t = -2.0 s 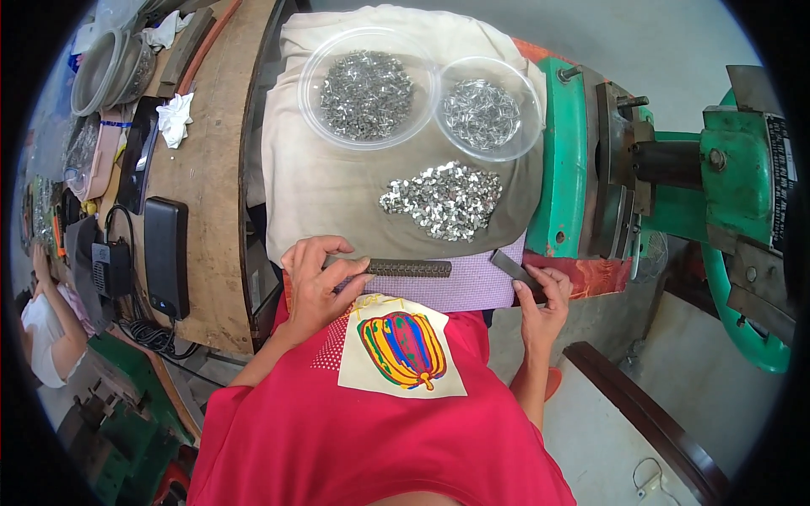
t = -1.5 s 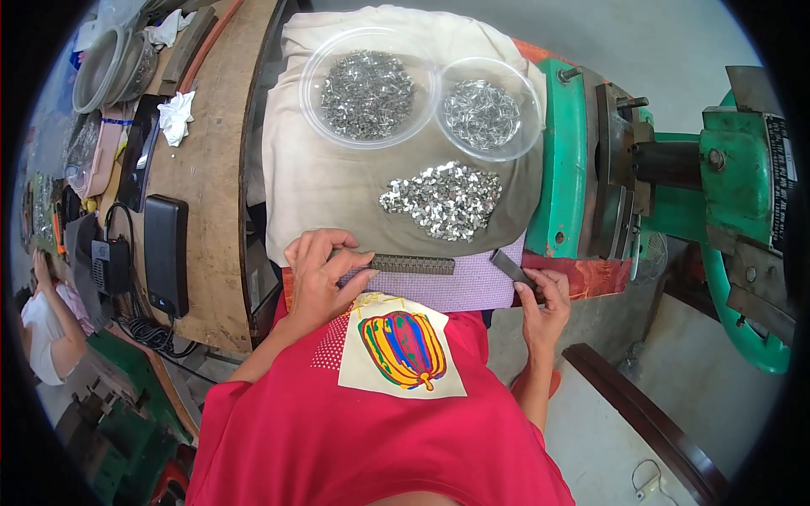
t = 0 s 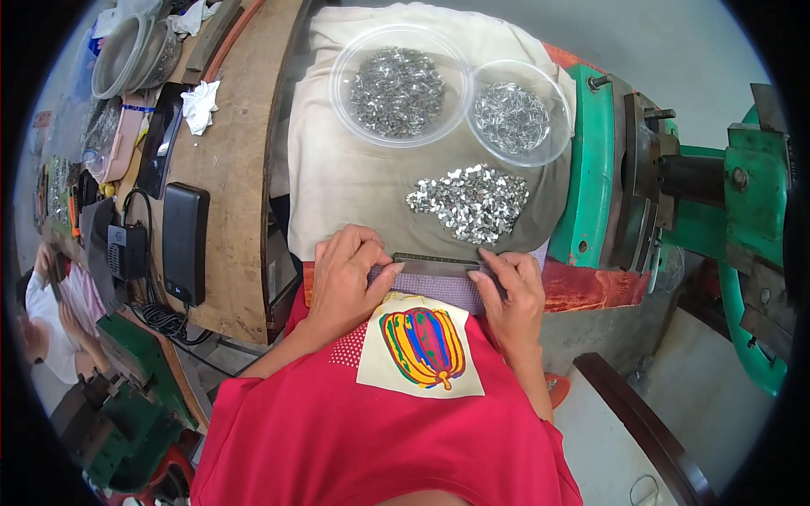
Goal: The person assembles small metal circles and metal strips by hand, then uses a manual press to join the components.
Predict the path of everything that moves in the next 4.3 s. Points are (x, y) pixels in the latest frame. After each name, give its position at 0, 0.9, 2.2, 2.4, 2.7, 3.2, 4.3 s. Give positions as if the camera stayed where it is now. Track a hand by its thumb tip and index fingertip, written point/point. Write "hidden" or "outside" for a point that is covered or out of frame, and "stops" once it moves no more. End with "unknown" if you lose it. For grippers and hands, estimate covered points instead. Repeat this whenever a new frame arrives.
slotted metal jig bar: (437, 259) (440, 268) (610, 297) (607, 295) (627, 231) (628, 235) (621, 241)
plain flat metal bar: (437, 268) (441, 264) (612, 299) (609, 297) (631, 233) (633, 234) (626, 240)
left hand: (393, 273)/(382, 264) (397, 268)/(402, 250) (623, 259)/(624, 252) (618, 258)/(620, 249) (595, 270)/(614, 261) (592, 274)/(615, 259) (605, 288)/(646, 195)
right hand: (469, 279)/(479, 256) (475, 280)/(489, 266) (594, 314)/(614, 316) (593, 310)/(612, 310) (600, 279)/(622, 274) (644, 242)/(639, 230) (646, 234)/(633, 231)

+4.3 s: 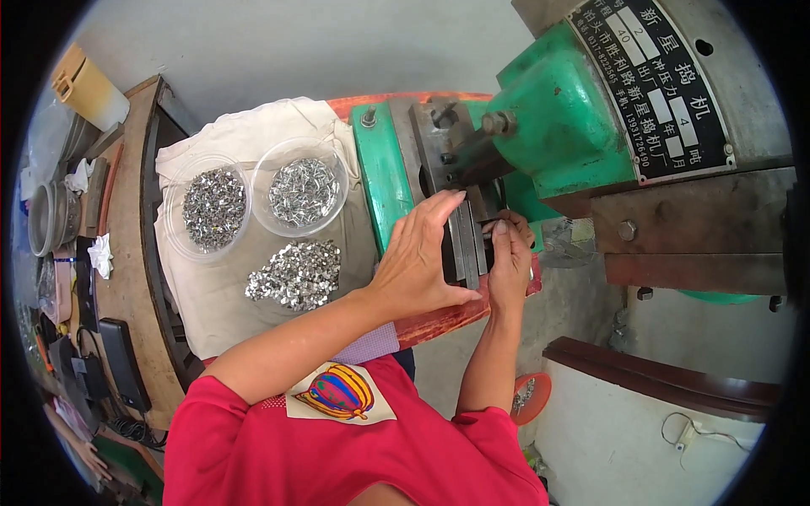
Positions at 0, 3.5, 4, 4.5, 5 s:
slotted metal jig bar: (464, 247) (454, 192) (455, 191) (459, 224) (441, 238)
plain flat metal bar: (470, 243) (460, 191) (460, 191) (465, 222) (447, 237)
left hand: (469, 297)/(456, 195) (450, 221)/(440, 147) (453, 223)/(444, 149) (446, 264)/(442, 186) (443, 278)/(435, 200)

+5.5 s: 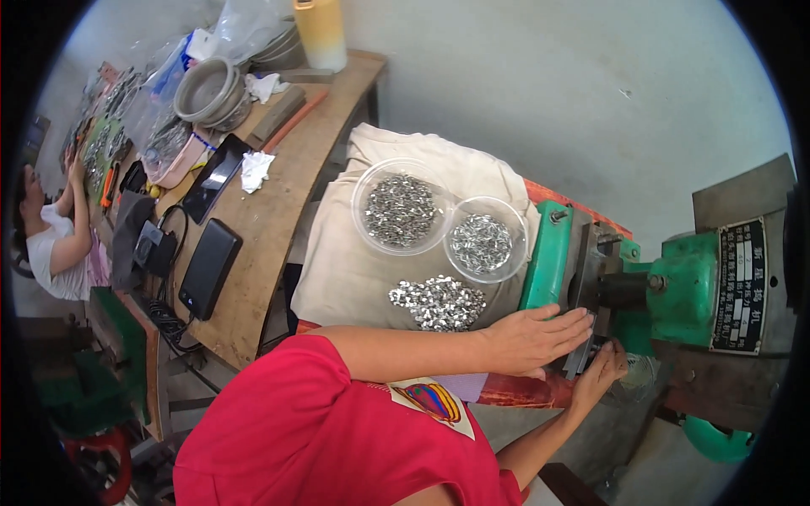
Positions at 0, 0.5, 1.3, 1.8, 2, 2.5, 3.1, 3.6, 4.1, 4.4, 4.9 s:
slotted metal jig bar: (578, 352) (580, 349) (581, 366) (521, 405) (505, 338) (463, 209) (402, 312) (395, 356) (398, 352) (382, 351) (382, 351)
plain flat metal bar: (582, 352) (585, 349) (586, 366) (526, 405) (510, 337) (467, 205) (477, 323) (486, 369) (472, 370) stops
left hand: (537, 374)/(587, 329) (543, 369)/(591, 325) (556, 370)/(587, 341) (527, 384)/(535, 368) (489, 321)/(496, 311) (451, 213)/(456, 199) (409, 321)/(404, 331) (382, 355)/(382, 347) (381, 354)/(380, 338) (388, 317)/(394, 298) (383, 317)/(383, 308)
right hand: (611, 347)/(603, 341) (607, 342)/(597, 337) (565, 380)/(570, 379) (522, 419)/(529, 410) (521, 356)/(529, 342) (490, 221)/(502, 209) (509, 310)/(507, 306) (506, 368)/(512, 363) (443, 344)/(447, 331) (415, 329)/(412, 310) (424, 336)/(424, 328)

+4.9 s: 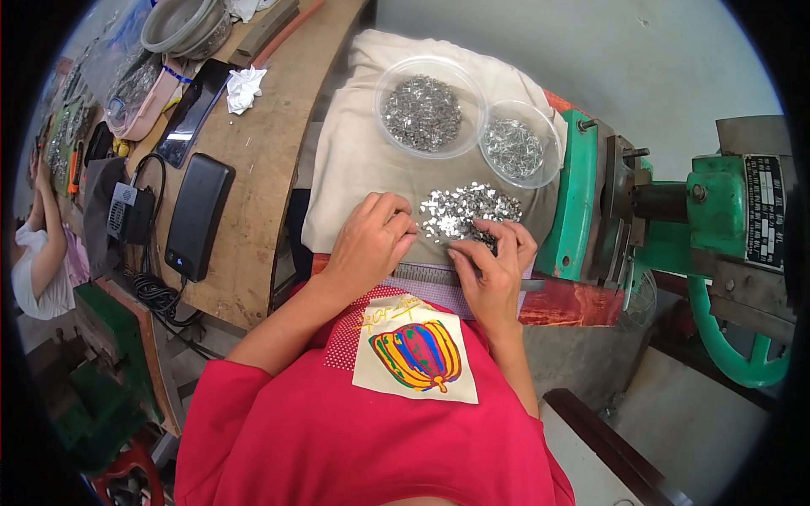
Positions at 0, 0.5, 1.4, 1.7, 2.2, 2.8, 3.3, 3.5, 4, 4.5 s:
left hand: (407, 239)/(407, 229) (395, 250)/(396, 237) (393, 227)/(392, 219) (375, 224)/(384, 212) (395, 236)/(390, 223) (395, 229)/(390, 224) (382, 225)/(390, 213) (373, 226)/(385, 214) (381, 236)/(390, 228) (375, 252)/(387, 234)
right hand: (455, 257)/(457, 247) (434, 245)/(436, 239) (423, 247)/(422, 239) (417, 239)/(420, 233) (418, 279)/(423, 267) (432, 286)/(436, 269) (423, 265)/(424, 262) (420, 261)/(421, 258) (423, 279)/(427, 273) (439, 253)/(442, 242)

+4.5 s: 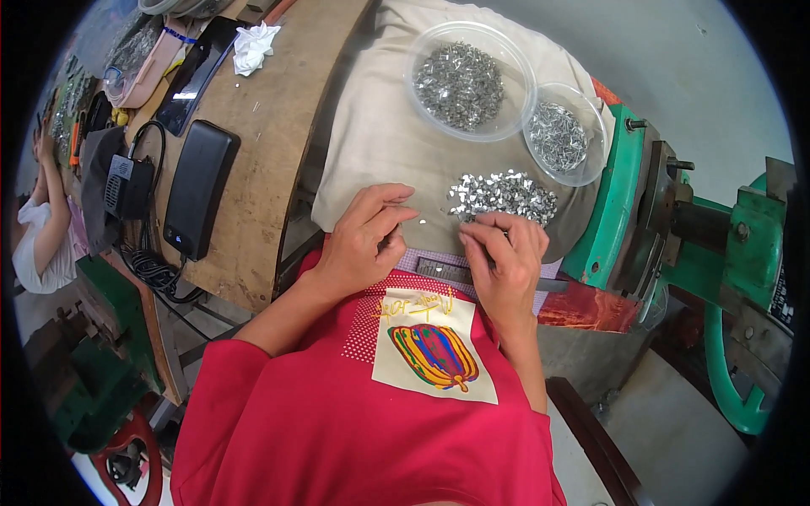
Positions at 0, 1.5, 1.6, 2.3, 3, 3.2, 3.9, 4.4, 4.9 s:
slotted metal jig bar: (449, 272) (455, 271) (456, 272) (455, 272) (452, 271) (454, 272) (459, 268) (454, 268) (467, 271)
left hand: (394, 232)/(409, 215) (429, 284)/(427, 266) (430, 283)/(428, 266) (429, 286)/(430, 269) (435, 286)/(439, 266) (431, 287)/(438, 264) (438, 281)/(439, 268) (429, 286)/(431, 259) (445, 288)/(448, 268)
right hand: (464, 241)/(469, 231) (466, 268)/(473, 259) (470, 262)/(477, 253) (465, 245)/(468, 236) (458, 282)/(462, 277) (463, 276)/(467, 267) (460, 281)/(464, 274) (464, 230)/(468, 224) (474, 274)/(479, 270)

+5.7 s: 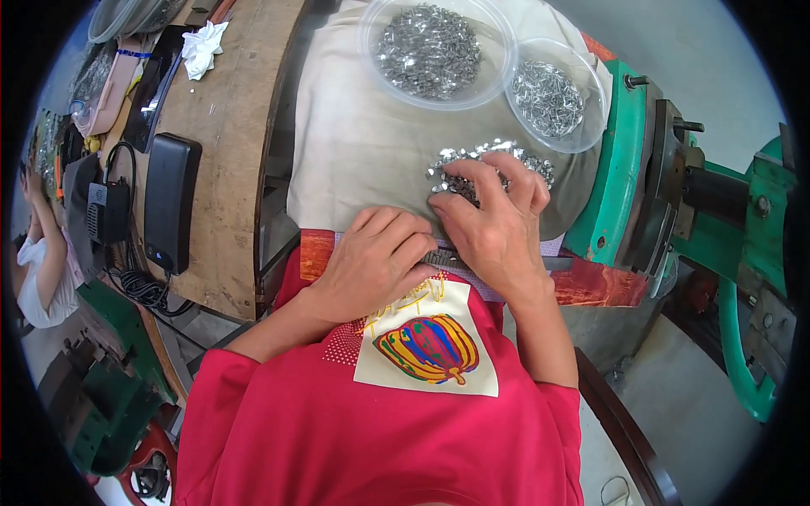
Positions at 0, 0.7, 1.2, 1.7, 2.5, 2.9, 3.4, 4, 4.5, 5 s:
slotted metal jig bar: (443, 259) (461, 265) (466, 262) (457, 261) (443, 259) (450, 261) (453, 262) (452, 259) (464, 260) (453, 259)
left hand: (428, 273)/(426, 251) (440, 273)/(444, 258) (444, 268)/(442, 258) (434, 275)/(439, 251) (420, 272)/(423, 248) (435, 270)/(437, 252) (437, 270)/(438, 255) (430, 274)/(432, 254) (447, 265)/(445, 257) (433, 274)/(436, 251)
right hand: (449, 217)/(445, 207) (476, 260)/(482, 253) (471, 227)/(469, 214) (469, 230)/(473, 225) (449, 206)/(452, 200) (449, 207)/(450, 199) (464, 263)/(466, 256) (466, 218)/(466, 211) (483, 243)/(491, 239) (476, 248)/(477, 237)

